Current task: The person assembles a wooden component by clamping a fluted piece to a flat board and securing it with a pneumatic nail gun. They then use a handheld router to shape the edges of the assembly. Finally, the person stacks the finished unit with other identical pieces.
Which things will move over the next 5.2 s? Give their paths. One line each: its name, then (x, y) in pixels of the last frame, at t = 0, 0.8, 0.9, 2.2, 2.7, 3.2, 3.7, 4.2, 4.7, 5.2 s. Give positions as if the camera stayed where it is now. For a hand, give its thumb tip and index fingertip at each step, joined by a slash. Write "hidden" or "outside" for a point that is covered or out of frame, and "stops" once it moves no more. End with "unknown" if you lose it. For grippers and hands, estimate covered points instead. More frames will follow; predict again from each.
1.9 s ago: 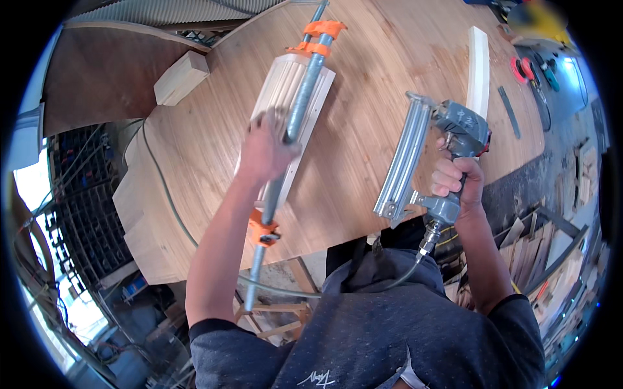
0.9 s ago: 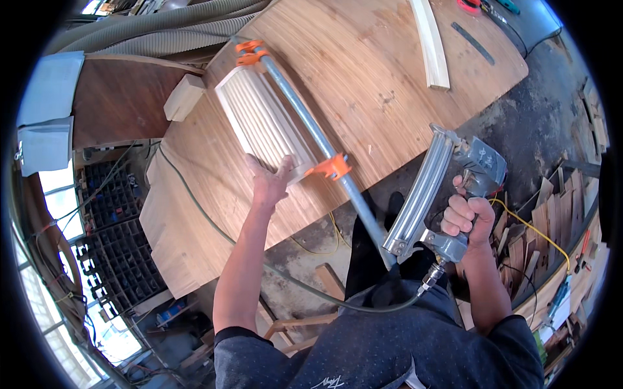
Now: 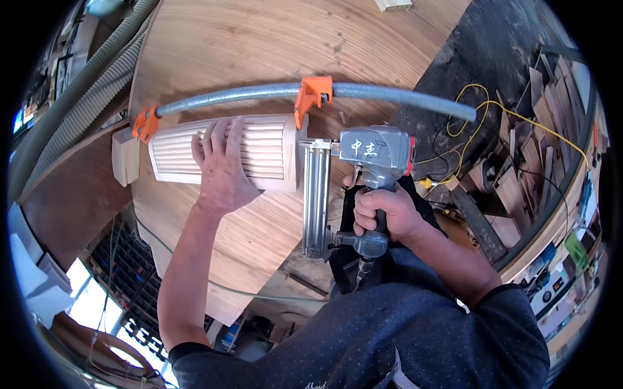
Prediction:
grey pneumatic nail gun: (352, 180) (353, 150) (354, 149) (355, 151) (356, 151) (337, 146) (336, 149) (335, 147) (342, 143) (365, 136)
pipe clamp with orange jaws: (268, 91) (265, 77) (266, 77) (267, 76) (269, 75) (274, 74) (273, 75) (272, 75) (272, 75) (259, 77)
fluted wooden assembly: (234, 153) (238, 142) (238, 142) (242, 142) (246, 142) (246, 141) (246, 142) (247, 143) (247, 143) (235, 143)
right hand: (364, 199)/(346, 182) (374, 162)/(352, 149) (375, 161)/(353, 148) (378, 167)/(351, 151) (378, 168)/(353, 154) (369, 150)/(346, 137) (369, 152)/(346, 138) (369, 150)/(345, 137) (373, 146)/(349, 135) (388, 140)/(367, 127)

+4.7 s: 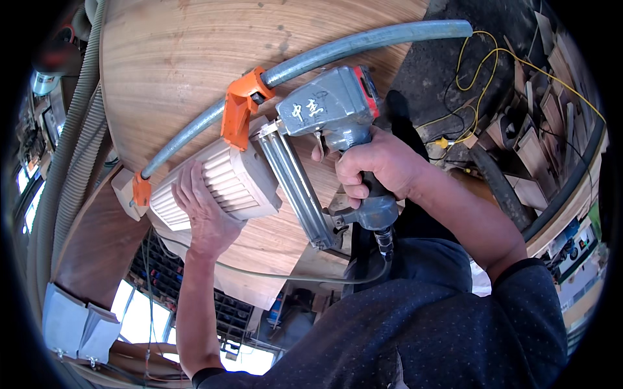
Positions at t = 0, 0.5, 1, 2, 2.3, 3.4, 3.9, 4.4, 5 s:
grey pneumatic nail gun: (326, 148) (348, 135) (269, 204) (215, 257) stops
pipe clamp with orange jaws: (214, 112) (196, 129) (155, 216) (199, 116) (213, 112) (227, 129) (230, 124) (233, 124) (185, 124)
fluted wooden assembly: (219, 185) (205, 194) (169, 259) (213, 177) (225, 171) (235, 182) (243, 172) (250, 175) (216, 195)
left hand: (245, 203)/(199, 162) (243, 198)/(200, 160) (307, 297)/(268, 290) (178, 230)/(169, 227) (139, 196)/(138, 188) (155, 213)/(167, 213) (156, 225)/(150, 219) (157, 194)/(162, 194) (178, 215)/(186, 205)
right hand: (345, 174)/(319, 158) (363, 163)/(337, 146) (247, 300)/(240, 285) (244, 110)/(232, 78) (246, 116)/(240, 86) (243, 119)/(244, 99) (250, 118)/(251, 95) (243, 110)/(238, 90) (177, 127)/(175, 114)

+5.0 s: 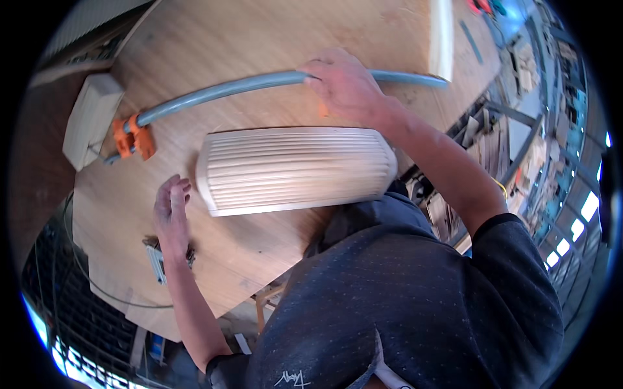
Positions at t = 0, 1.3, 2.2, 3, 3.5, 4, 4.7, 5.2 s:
pipe clamp with orange jaws: (268, 81) (265, 70) (265, 70) (265, 70) (265, 70) (265, 70) (292, 80) (266, 118)
fluted wooden assembly: (297, 170) (331, 180) (357, 197) (447, 216) (497, 205) (498, 227) (474, 200) (498, 156)
left hand: (174, 183)/(177, 175) (214, 179)/(232, 163) (192, 226)/(199, 193) (278, 293)/(256, 265) (434, 162)/(433, 129) (494, 158)/(491, 142) (394, 86)/(382, 63) (351, 115)/(338, 102)
right hand: (315, 84)/(311, 69) (419, 225)/(406, 191) (480, 187)/(450, 153) (505, 183)/(488, 158) (522, 225)/(517, 202) (503, 258)/(505, 238) (493, 244)/(496, 222) (519, 218)/(521, 200)

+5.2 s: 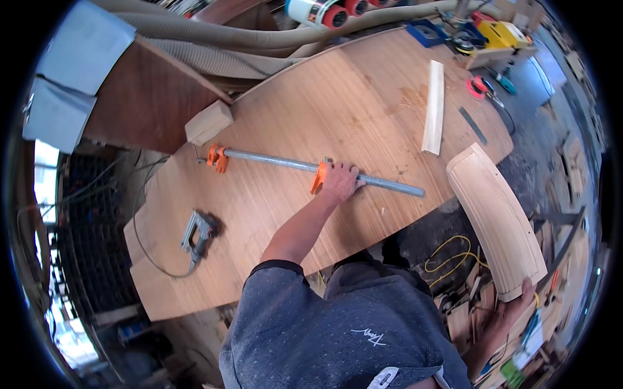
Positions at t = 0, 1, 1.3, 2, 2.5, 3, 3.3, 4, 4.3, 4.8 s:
pipe clamp with orange jaws: (302, 166) (294, 191) stops
fluted wooden assembly: (498, 219) (369, 123) (369, 111) (389, 114) (364, 96) (361, 87) (376, 98) hidden hidden hidden
blue handheld router with yellow cord: (531, 329) (531, 329) (531, 329) (531, 329) (531, 329) (531, 329) (531, 329) (531, 329) (525, 324) (548, 298)
left hand: (362, 183)/(355, 173) (388, 103)/(397, 110) (383, 94)/(389, 106) (418, 107)/(406, 106) (421, 98)/(409, 103) (390, 95)/(402, 106) (393, 102)/(403, 107) (494, 193)/(499, 169) (505, 217)/(504, 193) (540, 231)/(545, 211)
right hand: (527, 280)/(533, 264) (453, 154)/(461, 137) (422, 148)/(440, 136) (436, 159)/(442, 145) (443, 155)/(440, 139) (440, 146)/(436, 141) (456, 197)/(453, 192) (519, 331)/(525, 328) (518, 333)/(523, 334) (540, 308)/(550, 302)

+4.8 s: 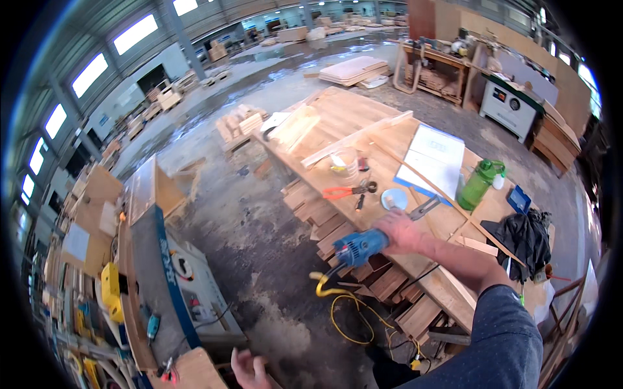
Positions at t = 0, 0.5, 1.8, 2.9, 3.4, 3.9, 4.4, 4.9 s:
blue handheld router with yellow cord: (368, 244) outside outside outside outside outside outside outside
left hand: (261, 358)/(238, 346) outside outside stops
right hand: (387, 248)/(375, 229) outside/(212, 385) outside outside outside outside outside outside

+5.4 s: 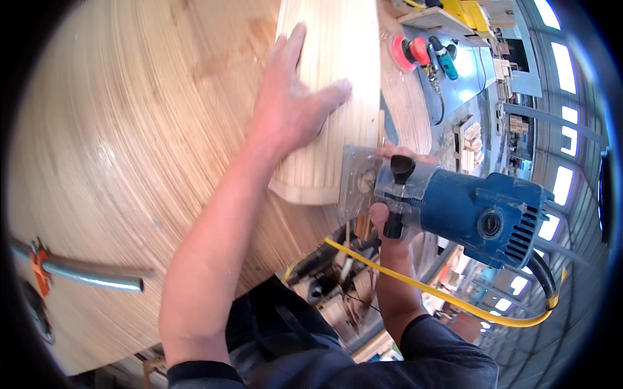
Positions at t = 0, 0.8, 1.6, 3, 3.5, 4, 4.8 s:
fluted wooden assembly: (329, 92) (329, 60) (328, 46) stops
blue handheld router with yellow cord: (450, 202) (447, 14) outside outside outside outside outside
left hand: (347, 89)/(294, 35) (330, 87)/(287, 20) (339, 95)/(296, 16) (344, 101)/(300, 16) unknown
right hand: (367, 206)/(418, 158) (378, 11)/outside outside outside outside outside outside

